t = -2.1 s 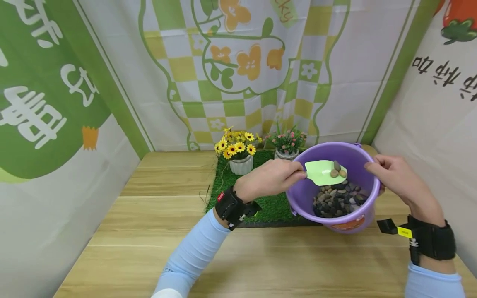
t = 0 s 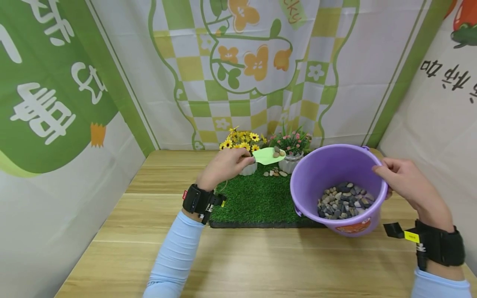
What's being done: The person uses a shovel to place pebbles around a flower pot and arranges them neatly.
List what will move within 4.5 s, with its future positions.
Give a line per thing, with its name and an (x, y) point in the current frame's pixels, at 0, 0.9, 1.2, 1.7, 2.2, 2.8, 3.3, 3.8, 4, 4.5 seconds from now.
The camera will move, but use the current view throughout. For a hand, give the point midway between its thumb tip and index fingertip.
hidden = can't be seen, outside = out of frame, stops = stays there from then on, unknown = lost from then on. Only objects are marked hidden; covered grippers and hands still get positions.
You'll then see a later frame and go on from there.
light green shovel: (265, 156) (257, 166) (256, 167) (255, 169) (255, 170) (254, 173) (252, 175) (250, 176) (249, 176) (247, 179)
small scoop of tan and gray pebbles: (279, 152) (270, 163) (269, 165) (267, 167) stops
left hand: (247, 162) (242, 169) (242, 169) (240, 172) (238, 174) (238, 175) (235, 177) (233, 178) (232, 178) (229, 181)

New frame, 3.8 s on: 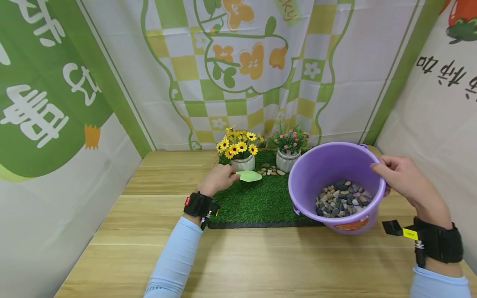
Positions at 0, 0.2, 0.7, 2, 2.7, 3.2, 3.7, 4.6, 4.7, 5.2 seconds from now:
light green shovel: (247, 175) (247, 176) (245, 178) (248, 171) (249, 167) (253, 166) (280, 176) (305, 190) (305, 190) (308, 195)
left hand: (230, 177) (229, 178) (226, 182) (231, 175) (230, 172) (234, 172) (258, 180) (281, 191) (282, 191) (285, 195)

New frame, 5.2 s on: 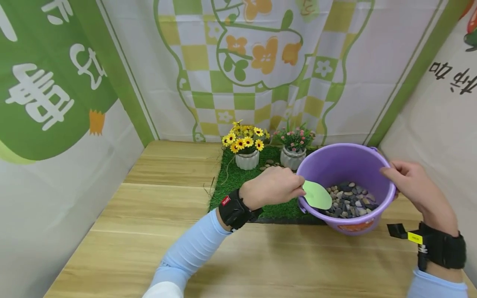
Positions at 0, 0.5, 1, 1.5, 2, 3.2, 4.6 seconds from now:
light green shovel: (315, 195) (315, 195) (313, 195) (317, 196) (317, 201) (318, 208) (321, 208)
left hand: (291, 193) (292, 192) (293, 191) (297, 191) (299, 194) (307, 198) (308, 197)

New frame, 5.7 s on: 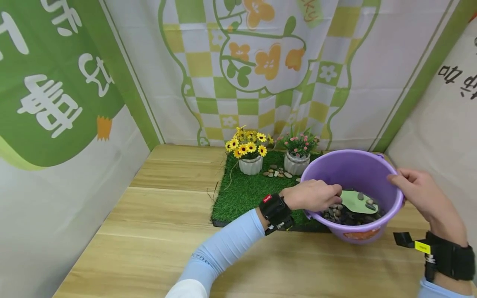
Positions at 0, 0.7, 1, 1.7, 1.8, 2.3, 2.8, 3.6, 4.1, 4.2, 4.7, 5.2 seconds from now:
light green shovel: (354, 201) (354, 193) (347, 192) (330, 183) (327, 181) (319, 175) (302, 165) (279, 165) (265, 170) (264, 171) (257, 175) (253, 177)
small scoop of mostly gray pebbles: (367, 201) (369, 192) (362, 190) (346, 181) (342, 179) (335, 173) (316, 161) (290, 162) (274, 166) (273, 167) (265, 170) (261, 174)
left hand: (329, 199) (329, 194) (322, 192) (307, 184) (304, 182) (295, 177) (279, 168) (260, 170) (249, 174) (247, 175) (242, 177) (238, 179)

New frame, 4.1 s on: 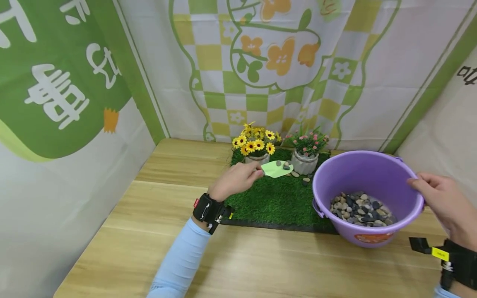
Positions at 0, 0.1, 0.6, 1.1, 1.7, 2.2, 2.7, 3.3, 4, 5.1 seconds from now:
light green shovel: (274, 169) (272, 169) (265, 173) (260, 175) (257, 177) (255, 178) (251, 177) (249, 176) (233, 169) (233, 162)
small scoop of mostly gray pebbles: (284, 165) (282, 166) (274, 169) (269, 172) (264, 173) (259, 174) stops
left hand: (257, 172) (255, 173) (249, 175) (245, 177) (243, 177) (239, 178) (235, 177) (233, 176) (216, 171) (217, 168)

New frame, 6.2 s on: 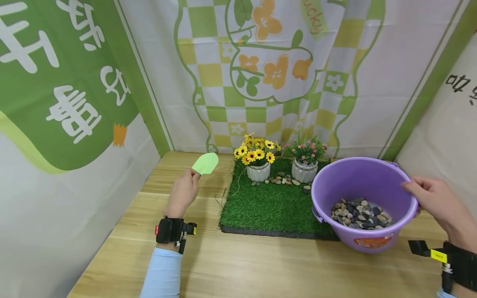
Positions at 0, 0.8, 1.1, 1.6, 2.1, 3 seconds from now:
light green shovel: (204, 165) (207, 172) (209, 174) (211, 178) (212, 180) (212, 184)
left hand: (192, 174) (197, 183) (199, 185) (201, 189) (202, 191) (201, 195)

